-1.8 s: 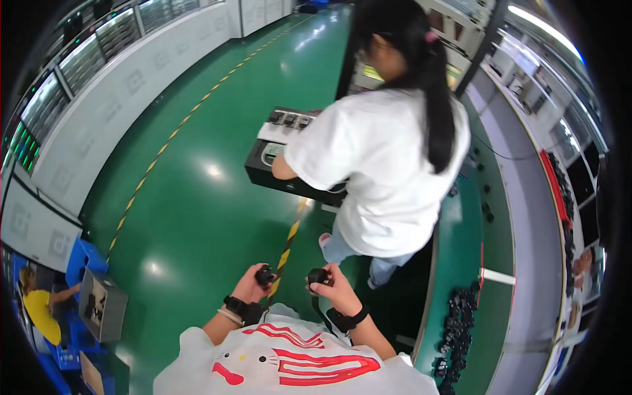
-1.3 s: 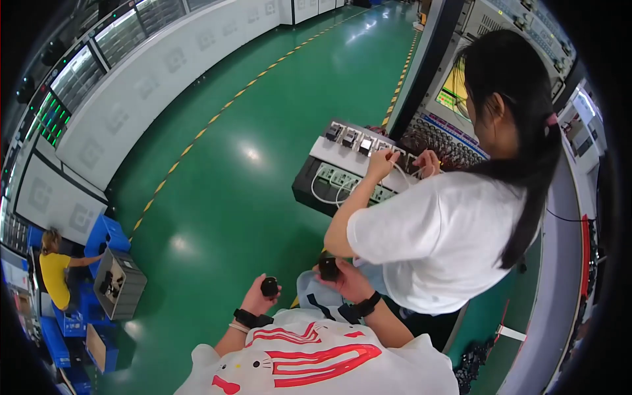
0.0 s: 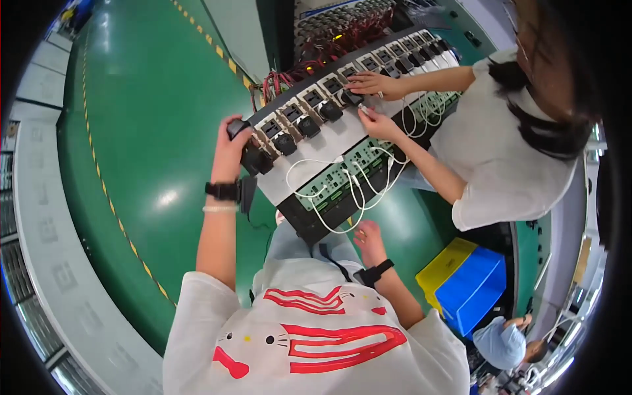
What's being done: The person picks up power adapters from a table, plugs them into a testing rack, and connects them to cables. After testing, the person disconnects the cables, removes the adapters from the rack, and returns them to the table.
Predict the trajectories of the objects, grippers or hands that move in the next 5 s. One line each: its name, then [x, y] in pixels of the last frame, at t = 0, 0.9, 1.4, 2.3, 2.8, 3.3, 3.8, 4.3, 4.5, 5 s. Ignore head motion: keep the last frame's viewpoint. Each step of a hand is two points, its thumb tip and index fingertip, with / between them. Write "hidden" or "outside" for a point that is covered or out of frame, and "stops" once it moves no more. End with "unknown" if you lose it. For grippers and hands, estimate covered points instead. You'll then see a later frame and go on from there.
black power adapter: [237, 128] [267, 130] stops
white USB cable: [331, 229] [313, 215] [311, 214] [285, 233] stops
white USB cable: [289, 176] [289, 176] [289, 176] [294, 168] [294, 202] [287, 205] [289, 199] stops
white USB cable: [380, 196] [380, 196] [380, 196] [380, 196] [380, 196] [380, 196] [368, 210] [383, 220] [354, 223] [319, 195]
left hand: [248, 129]/[242, 117] [268, 164]/[254, 129] [264, 162]/[251, 153] [266, 156]/[256, 149] [286, 148]/[289, 133] [284, 148]/[287, 135] [281, 146]/[284, 134] [290, 142]/[293, 122] [308, 121]/[303, 106] [307, 127]/[305, 120]
right hand: [363, 224]/[363, 223] [278, 179]/[274, 183] [277, 177]/[274, 182] [333, 159]/[343, 165] [305, 160]/[301, 166] [292, 154]/[294, 158] [362, 210]/[359, 211] [421, 241]/[417, 241] [406, 195]/[391, 189] [318, 141]/[313, 146]

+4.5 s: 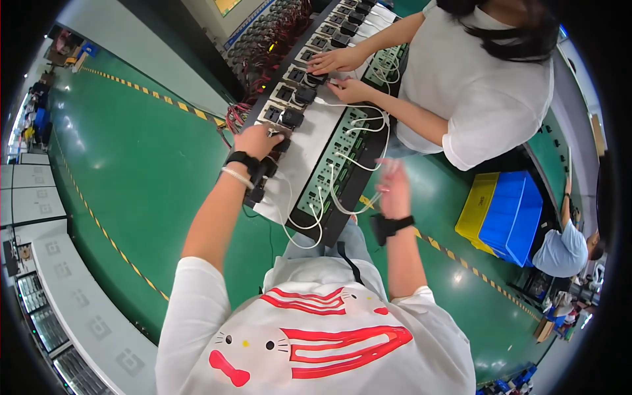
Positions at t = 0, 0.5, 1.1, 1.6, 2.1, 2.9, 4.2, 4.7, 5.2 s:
white USB cable: [354, 212] [316, 200] [329, 182] stops
white USB cable: [377, 166] [377, 166] [377, 166] [374, 174] [367, 189] [337, 170] [354, 155] stops
left hand: [278, 136]/[269, 125] [281, 141]/[277, 136] [277, 142]/[274, 138] [278, 139]/[273, 135] [287, 125]/[277, 122] [295, 126]/[290, 116] [273, 272]/[274, 262] [234, 205]/[236, 203] [244, 179]/[262, 157]
right hand: [398, 161]/[382, 162] [297, 149]/[296, 155] [351, 165]/[352, 162] [392, 124]/[396, 122] [403, 139]/[397, 139] [310, 129]/[312, 137] [354, 184]/[349, 189] [361, 181]/[362, 184] [364, 186]/[365, 192]

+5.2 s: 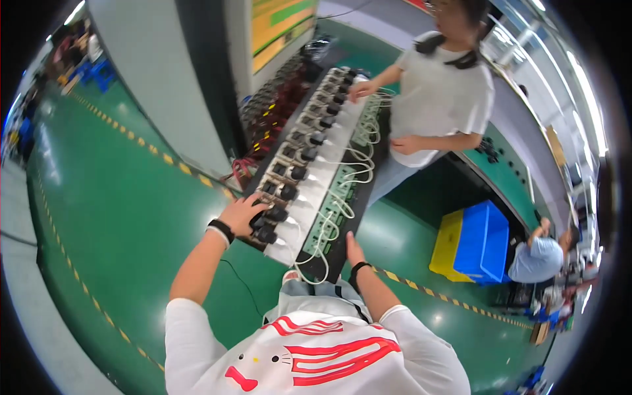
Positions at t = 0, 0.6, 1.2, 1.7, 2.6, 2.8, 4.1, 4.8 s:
black power adapter: [260, 204] [213, 237] [370, 222] [377, 234] [363, 225] [365, 226] hidden hidden
bunch of black power adapters: hidden hidden hidden hidden hidden hidden [456, 119] [438, 101]
left hand: [248, 228]/[266, 208] [218, 235]/[209, 227] [378, 231]/[379, 212] [387, 233]/[382, 223] [373, 217]/[366, 216] [374, 218]/[367, 219] [452, 114]/[454, 115] [441, 106]/[439, 100]
right hand: [349, 233]/[348, 239] [336, 257]/[334, 269] [385, 276]/[384, 279] [384, 327]/[381, 329] [402, 251]/[402, 254] [396, 230]/[395, 234] [487, 150]/[483, 150] [444, 115]/[447, 111]

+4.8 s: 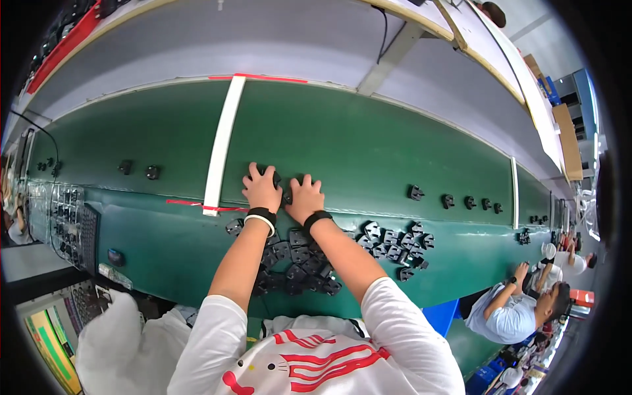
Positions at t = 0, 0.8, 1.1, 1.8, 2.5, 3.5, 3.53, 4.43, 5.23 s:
bunch of black power adapters: [267, 179] [289, 259] [323, 334] outside outside outside outside outside outside
black power adapter: hidden hidden hidden hidden hidden [153, 394] [153, 389] [133, 367] [133, 367]
left hand: [275, 189]/[270, 172] [290, 252]/[282, 234] [302, 331]/[317, 321] outside/[277, 393] outside outside outside outside outside
right hand: [286, 207]/[296, 187] [388, 209]/[389, 201] [413, 214]/[412, 200] [352, 356]/[352, 355] outside [154, 392]/[146, 385] [153, 387]/[147, 380] outside/[138, 389] [122, 343]/[117, 336]

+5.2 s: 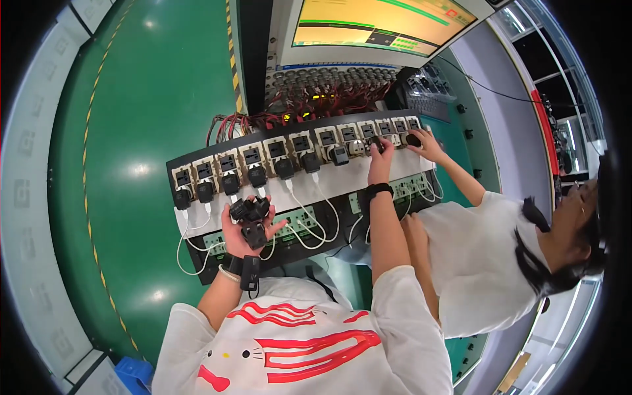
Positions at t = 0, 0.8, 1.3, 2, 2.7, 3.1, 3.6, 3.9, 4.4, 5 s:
bunch of black power adapters: [251, 217] [262, 216] [289, 216] [313, 199] [303, 189] hidden hidden hidden hidden hidden
black power adapter: [376, 145] [360, 150] stops
black power adapter: hidden hidden [302, 202] [389, 147] [380, 146] stops
black power adapter: [254, 234] [264, 234] [288, 234] [316, 213] [311, 201] [351, 180] [401, 146] stops
black power adapter: hidden hidden [280, 207] [311, 183] [295, 179] [317, 177] [312, 181] [320, 180] [348, 162] [416, 139]
left hand: [227, 204]/[252, 197] [239, 200]/[265, 194] [270, 199]/[293, 198] [300, 177]/[324, 178] [283, 171]/[297, 178] [308, 169]/[320, 174] [311, 183]/[312, 170] [325, 187]/[318, 168] [323, 187]/[314, 170] [282, 209]/[287, 203]
right hand: [374, 146]/[379, 139] [296, 208]/[291, 185] [307, 211]/[307, 199] [387, 152]/[395, 140] [309, 209]/[318, 184] [346, 184]/[356, 168] [395, 146]/[407, 142] [395, 145]/[408, 140] [350, 177]/[352, 155] [411, 145]/[422, 137]

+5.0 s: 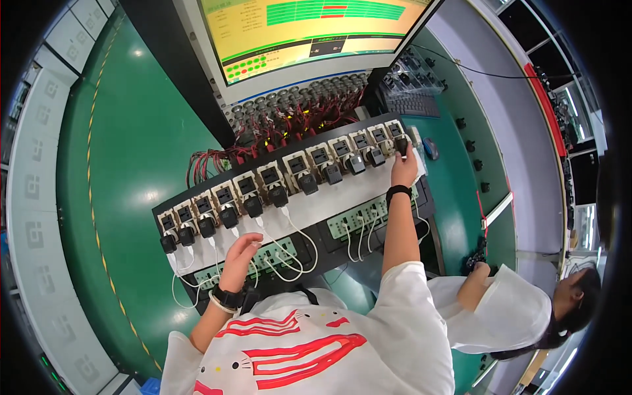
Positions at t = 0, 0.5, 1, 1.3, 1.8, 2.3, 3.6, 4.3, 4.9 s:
white USB cable: [350, 253] [350, 253] [338, 274] [348, 249] [309, 237] [301, 233] [296, 231] [314, 238] [314, 238]
white USB cable: [360, 249] [360, 249] [360, 249] [360, 249] [360, 249] [360, 249] [360, 249] [356, 257] [353, 264]
left hand: [255, 246]/[261, 239] [283, 245]/[290, 240] [294, 194]/[298, 189] [314, 182]/[310, 170] [312, 182]/[308, 170] [312, 183]/[309, 172] [312, 185]/[310, 173] [313, 184]/[310, 173] [335, 165]/[332, 157]
right hand: [397, 153]/[409, 142] [395, 172]/[405, 166] [340, 276]/[337, 264] [348, 228]/[358, 224] [314, 198]/[312, 201] [315, 201]/[313, 205] [315, 201]/[312, 205] [332, 198]/[338, 194] [351, 255]/[358, 256]

